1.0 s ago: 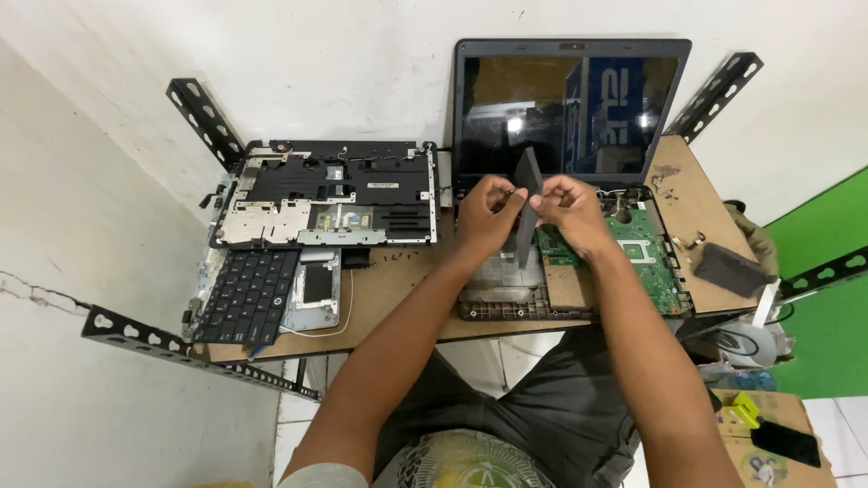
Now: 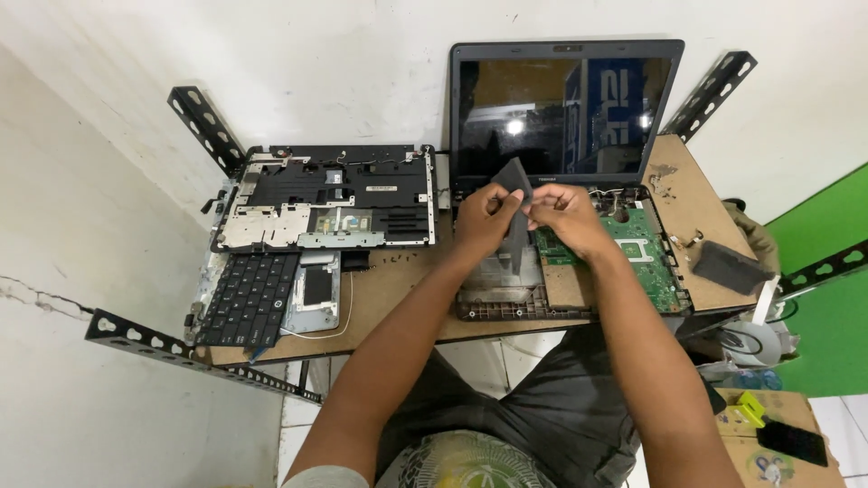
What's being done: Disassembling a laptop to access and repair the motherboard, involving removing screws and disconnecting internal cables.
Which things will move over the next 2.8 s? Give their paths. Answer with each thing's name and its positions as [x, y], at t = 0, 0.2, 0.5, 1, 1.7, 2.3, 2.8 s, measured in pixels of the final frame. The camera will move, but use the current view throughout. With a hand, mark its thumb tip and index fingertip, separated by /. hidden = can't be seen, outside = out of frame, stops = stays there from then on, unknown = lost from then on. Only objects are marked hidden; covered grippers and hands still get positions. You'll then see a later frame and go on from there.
left hand: [518, 190]/[514, 208] [517, 194]/[514, 212] [517, 194]/[513, 215] [511, 192]/[510, 210] [509, 187]/[508, 204] [512, 192]/[512, 211] [515, 195]/[501, 221]

